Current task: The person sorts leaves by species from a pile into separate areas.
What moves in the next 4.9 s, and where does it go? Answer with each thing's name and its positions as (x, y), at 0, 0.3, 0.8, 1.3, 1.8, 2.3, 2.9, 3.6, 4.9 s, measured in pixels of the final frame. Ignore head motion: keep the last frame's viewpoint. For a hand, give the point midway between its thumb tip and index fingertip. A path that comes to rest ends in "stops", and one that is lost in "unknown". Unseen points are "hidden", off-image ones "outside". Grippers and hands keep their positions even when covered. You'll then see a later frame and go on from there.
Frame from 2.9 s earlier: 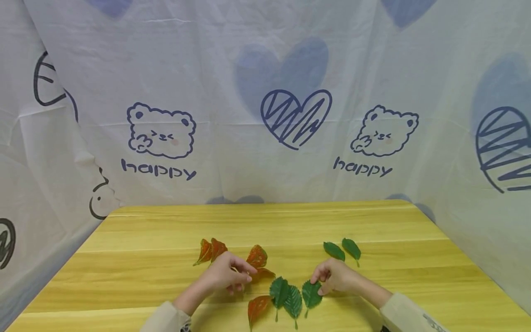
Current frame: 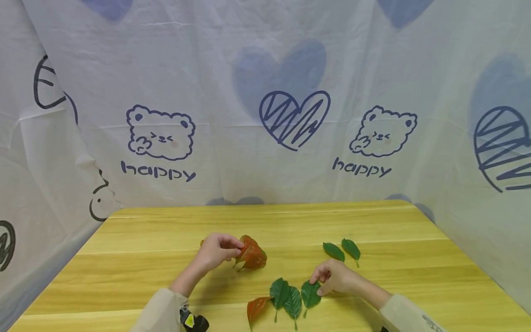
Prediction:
red-orange leaf: (248, 249) (236, 244) (230, 248) (227, 253) stops
large red-orange leaf: (257, 308) (257, 308) (257, 308) (257, 308) (257, 308) (257, 308) (257, 308) (257, 308) (260, 318)
left hand: (242, 245) (234, 241) (228, 243) (226, 246) (226, 245) (238, 251) (249, 264) (263, 285) (264, 308)

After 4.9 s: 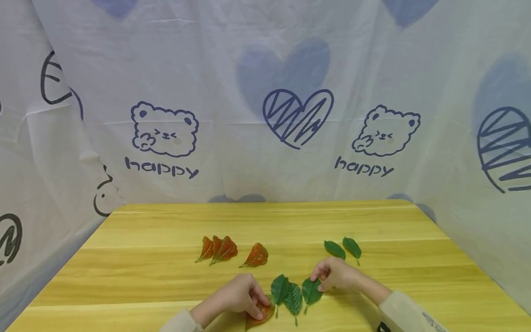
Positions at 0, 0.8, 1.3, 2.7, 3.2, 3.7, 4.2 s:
green leaf: (280, 289) (280, 289) (280, 289) (311, 265) (332, 252) (348, 241) (361, 239)
right hand: (311, 280) (295, 270) (284, 275) (310, 258) (329, 247) (346, 240) (359, 237)

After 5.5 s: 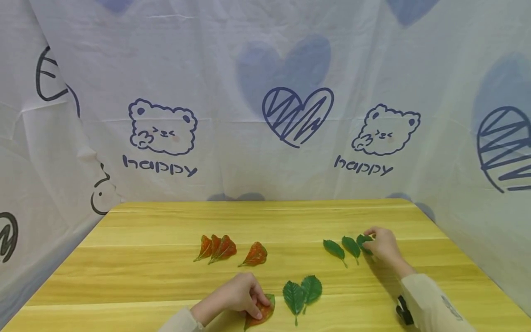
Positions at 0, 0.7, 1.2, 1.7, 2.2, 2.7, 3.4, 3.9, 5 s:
right hand: (358, 237) (338, 244) (319, 256) (301, 270) (297, 279) (296, 285) (296, 288) stops

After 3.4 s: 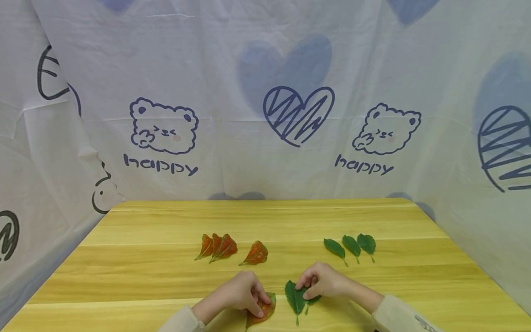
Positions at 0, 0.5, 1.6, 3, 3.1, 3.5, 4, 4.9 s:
large red-orange leaf: (262, 310) (264, 309) (265, 306) (238, 285) (233, 282) (213, 278) (197, 280) (191, 276)
left hand: (265, 303) (266, 302) (268, 295) (245, 273) (239, 270) (220, 267) (204, 267) (202, 253)

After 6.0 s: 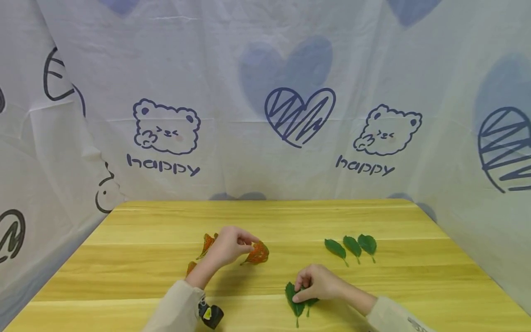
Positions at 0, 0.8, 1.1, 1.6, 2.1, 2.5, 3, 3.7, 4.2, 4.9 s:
ribbed green leaf: (295, 299) (295, 300) (295, 300) (295, 299) (295, 297) (298, 294) (304, 281) (331, 268) (349, 275) (352, 280)
left hand: (256, 241) (262, 243) (262, 246) (262, 250) stops
right hand: (292, 290) (291, 290) (292, 291) (291, 291) (291, 293) (290, 289) (297, 273) (324, 260) (341, 267) (343, 271)

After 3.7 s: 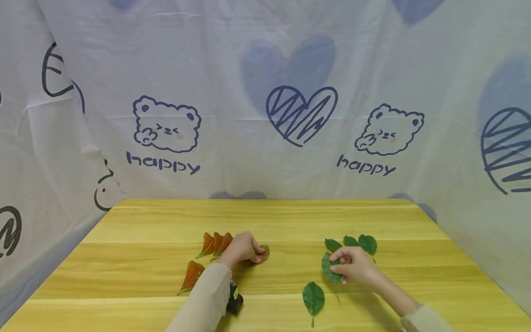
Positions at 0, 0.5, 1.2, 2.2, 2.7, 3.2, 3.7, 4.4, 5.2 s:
spotted red-orange leaf: (262, 253) (263, 253) (262, 253) (262, 253) (263, 254) (261, 255) (256, 255) (234, 265) (216, 277)
ribbed green leaf: (332, 268) (349, 275) (352, 280) (353, 277) stops
left hand: (261, 253) (261, 253) (261, 254) (261, 253) (262, 253) (260, 251) (257, 247) (239, 255) (221, 267)
right hand: (324, 260) (341, 267) (343, 271) (312, 279) (306, 286) stops

